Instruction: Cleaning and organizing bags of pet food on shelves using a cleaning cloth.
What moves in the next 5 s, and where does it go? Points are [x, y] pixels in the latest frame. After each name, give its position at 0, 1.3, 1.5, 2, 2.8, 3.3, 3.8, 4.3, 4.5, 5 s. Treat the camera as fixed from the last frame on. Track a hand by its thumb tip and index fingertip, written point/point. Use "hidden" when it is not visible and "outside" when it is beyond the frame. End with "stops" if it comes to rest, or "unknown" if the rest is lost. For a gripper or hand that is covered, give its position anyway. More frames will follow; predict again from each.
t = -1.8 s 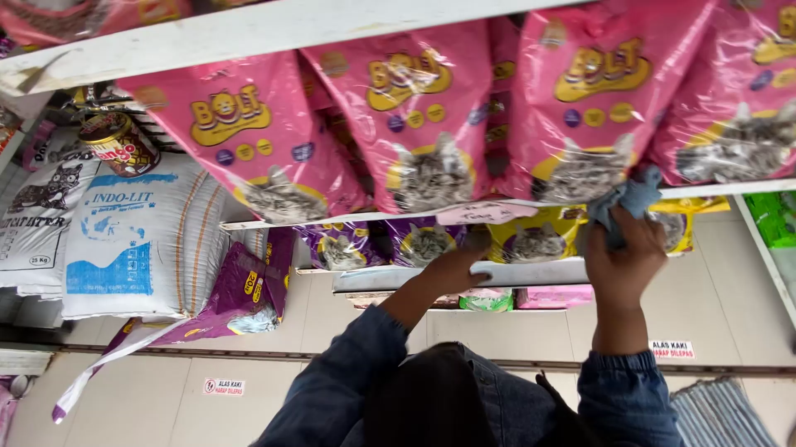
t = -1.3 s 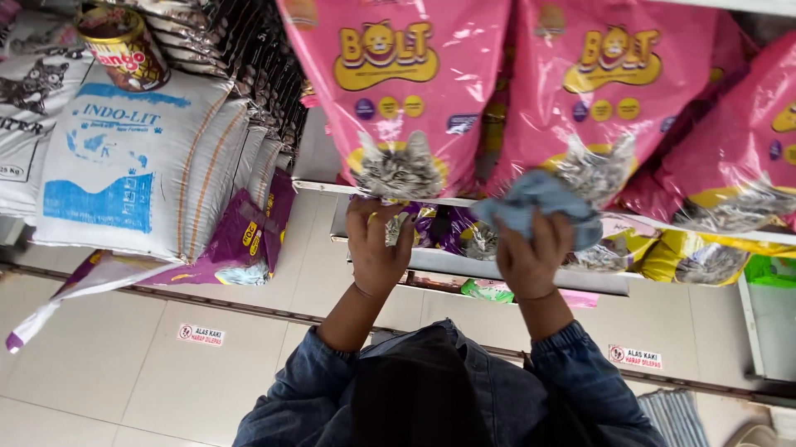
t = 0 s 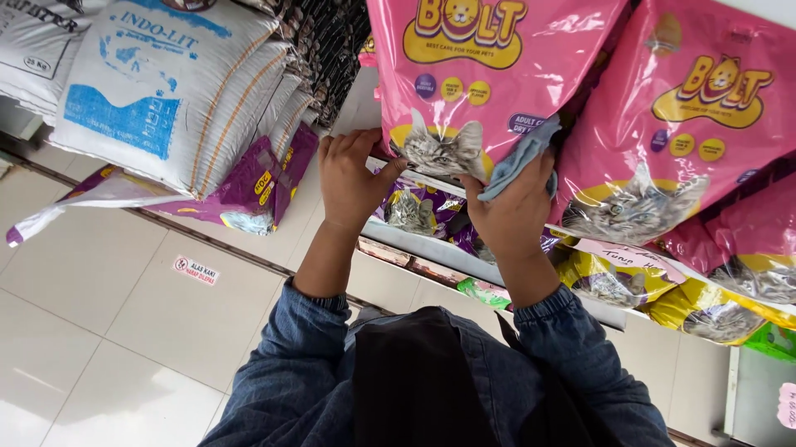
blue cleaning cloth: [520, 156] [499, 171] [650, 202] [709, 92] [686, 157] [649, 178] outside [712, 187] [674, 244] outside
left hand: [407, 162]/[381, 137] [416, 166]/[384, 137] [408, 165]/[379, 137] [410, 164]/[381, 137] [407, 164]/[377, 140] [410, 172]/[382, 142] [658, 176]/[703, 114] [713, 199]/[728, 106] [700, 181]/[712, 110] [698, 173]/[712, 109]
right hand: [466, 178]/[544, 149] [469, 206]/[463, 188] [575, 210]/[594, 207] [610, 114]/[667, 47] [594, 182]/[647, 138] [562, 213]/[592, 166] [697, 48]/[746, 9] [640, 209]/[686, 202] [646, 267]/[683, 257] [784, 176]/outside

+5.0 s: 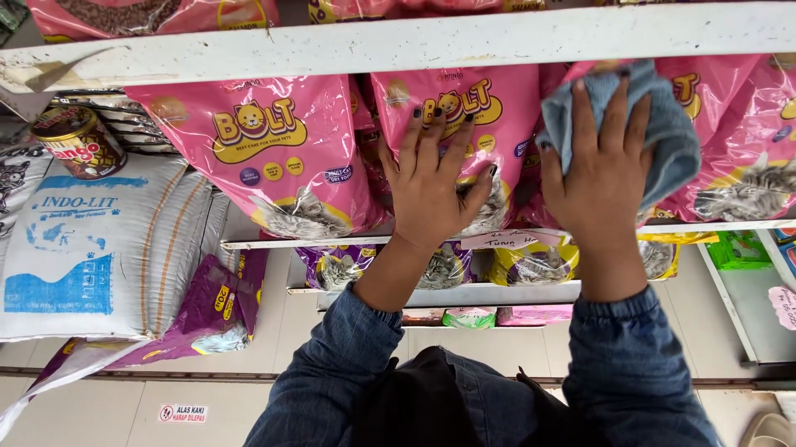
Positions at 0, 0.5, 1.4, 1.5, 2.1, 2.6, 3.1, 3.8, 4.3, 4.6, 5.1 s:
blue cleaning cloth: [619, 124] [608, 129] [458, 238] [459, 245] [431, 253] [362, 237] [348, 239] [368, 242] [381, 250] [401, 308] [497, 324]
small purple cat food bag: [336, 266] [336, 266] [353, 248] [352, 252] [356, 249] [343, 251] [345, 248] [348, 250] [351, 248] [366, 251] [370, 256]
left hand: [487, 170]/[465, 124] [477, 164]/[464, 116] [361, 269]/[314, 246] [359, 268]/[307, 242] [356, 261]/[312, 230] [354, 260]/[318, 229] [354, 262]/[335, 238] [359, 260]/[331, 237] [355, 263]/[331, 240] [364, 260]/[324, 234] [364, 273]/[343, 263]
right hand: [547, 148]/[587, 94] [534, 136]/[577, 87] [425, 253]/[437, 227] [424, 257]/[436, 226] [425, 278]/[429, 255] [345, 253]/[344, 229] [343, 255]/[335, 235] [369, 256]/[369, 231] [379, 276]/[380, 264] [406, 334]/[403, 318] [499, 346]/[503, 332]

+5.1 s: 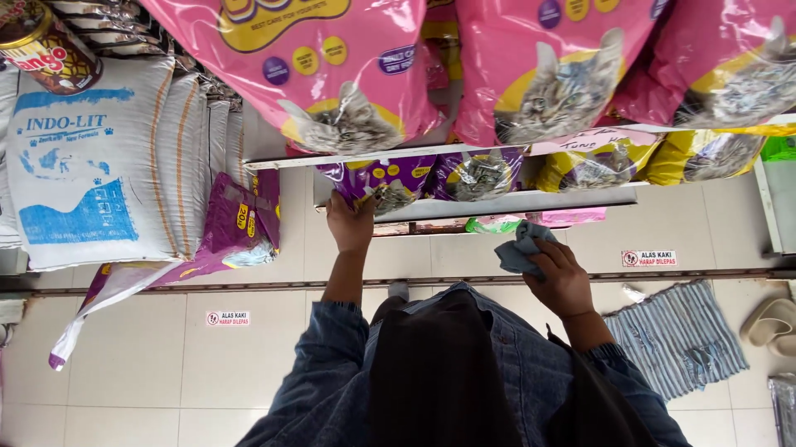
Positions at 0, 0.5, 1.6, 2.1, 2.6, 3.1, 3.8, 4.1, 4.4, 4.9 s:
blue cleaning cloth: [525, 248] [499, 242] [451, 230] [480, 156] [479, 212] [467, 225] [451, 241] [526, 203] [460, 206] [472, 165]
small purple cat food bag: [381, 183] [424, 212] [471, 202] [465, 220] [440, 209] [456, 219] [413, 214] [397, 226] [410, 217] [428, 212]
left hand: [376, 200]/[351, 192] [412, 242]/[401, 227] [443, 255]/[430, 230] [447, 260]/[435, 243] [426, 249]/[421, 234] [420, 239]/[423, 226] [411, 242]/[394, 209] [370, 254]/[383, 229] [399, 221]/[422, 205] [396, 203]/[421, 197]
right hand: [527, 270]/[532, 256] [504, 260]/[503, 221] [448, 282]/[436, 234] [463, 166]/[476, 139] [474, 248]/[469, 223] [498, 237]/[485, 236] [456, 256]/[447, 237] [520, 216]/[522, 200] [453, 265]/[441, 224] [462, 182]/[481, 143]

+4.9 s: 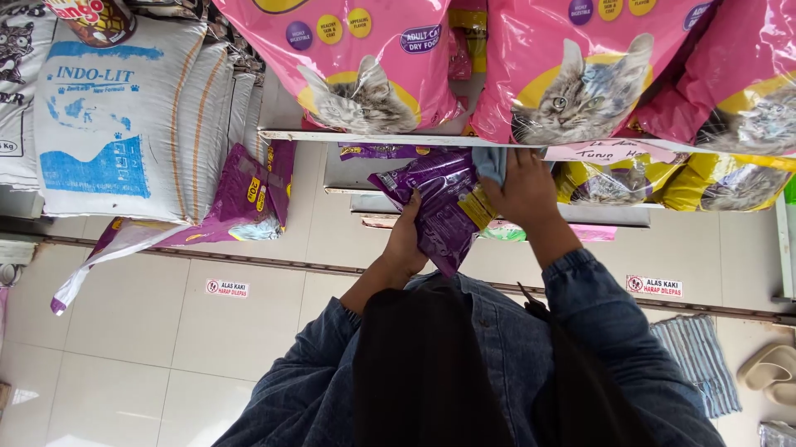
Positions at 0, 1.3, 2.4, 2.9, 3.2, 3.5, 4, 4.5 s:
blue cleaning cloth: [495, 163] [451, 179] [512, 208] [495, 288] [486, 292] [479, 236] [475, 221] [451, 175]
small purple cat food bag: [445, 204] [447, 206] [455, 210] [465, 232] [454, 237] [428, 238] [412, 208] [391, 176]
left hand: [414, 191]/[440, 188] [402, 187]/[438, 186] [426, 216]/[437, 216] [455, 273]/[475, 229] [418, 229]/[431, 214] [389, 215]/[404, 229] [393, 217]/[379, 192] [368, 175]/[359, 144]
right hand: [482, 178]/[506, 142] [429, 220]/[414, 185] [521, 199]/[518, 196] [494, 224]/[477, 225] [486, 237]/[476, 238] [452, 244]/[448, 223] [452, 236]/[464, 203] [436, 183]/[444, 162]

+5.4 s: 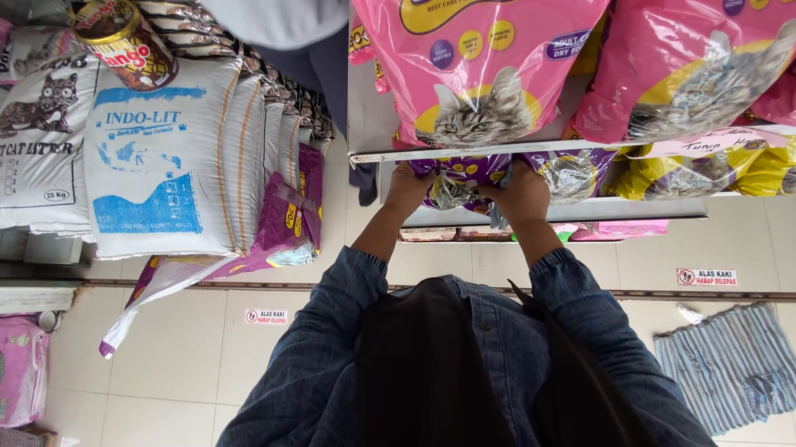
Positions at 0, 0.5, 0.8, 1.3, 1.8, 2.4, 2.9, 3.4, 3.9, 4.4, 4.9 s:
blue cleaning cloth: [500, 205] [509, 194] [508, 195] [504, 188] [505, 188] [502, 189] [516, 192] [541, 186] [538, 186] [538, 188] [570, 158]
small purple cat food bag: [460, 183] [461, 184] [464, 180] [457, 182] [456, 183] [458, 179] [449, 179] [432, 181] [427, 180] [430, 182] [427, 172]
left hand: [436, 172]/[428, 167] [439, 172]/[424, 167] [440, 173]/[422, 161] [432, 168]/[420, 165] [434, 170]/[426, 163] [433, 169]/[419, 162] [427, 169]/[417, 162] [405, 165]/[395, 162] [458, 223]/[460, 207] [455, 222]/[465, 196] [452, 191]/[456, 166]
right hand: [479, 192]/[508, 179] [493, 171]/[519, 168] [503, 167]/[516, 170] [502, 166]/[514, 170] [500, 168]/[513, 171] [500, 166]/[515, 169] [508, 181]/[525, 164] [544, 180]/[558, 164] [542, 180]/[555, 163] [543, 182]/[557, 162] [570, 161]/[583, 142]

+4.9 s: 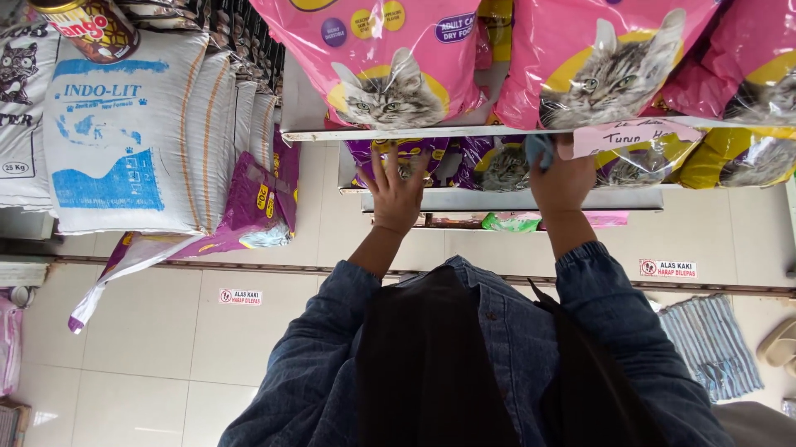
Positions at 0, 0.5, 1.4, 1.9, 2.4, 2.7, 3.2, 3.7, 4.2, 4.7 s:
blue cleaning cloth: [539, 151] [535, 160] [540, 159] [539, 159] [540, 159] [537, 162] [518, 165] [500, 167] [531, 168] hidden
left hand: [424, 183]/[426, 157] [420, 184]/[419, 142] [424, 181]/[420, 142] [425, 181]/[420, 140] [426, 182]/[420, 141] [426, 183]/[420, 143] [426, 184]/[421, 144] [427, 184]/[422, 145] stops
right hand: [539, 154]/[551, 135] [505, 172]/[512, 145] [509, 168]/[519, 144] [509, 168]/[520, 141] [510, 168]/[521, 139] [506, 174]/[515, 144] [507, 132]/[511, 116] [474, 181]/[488, 153] [488, 185]/[512, 145] [484, 128]/[496, 98]

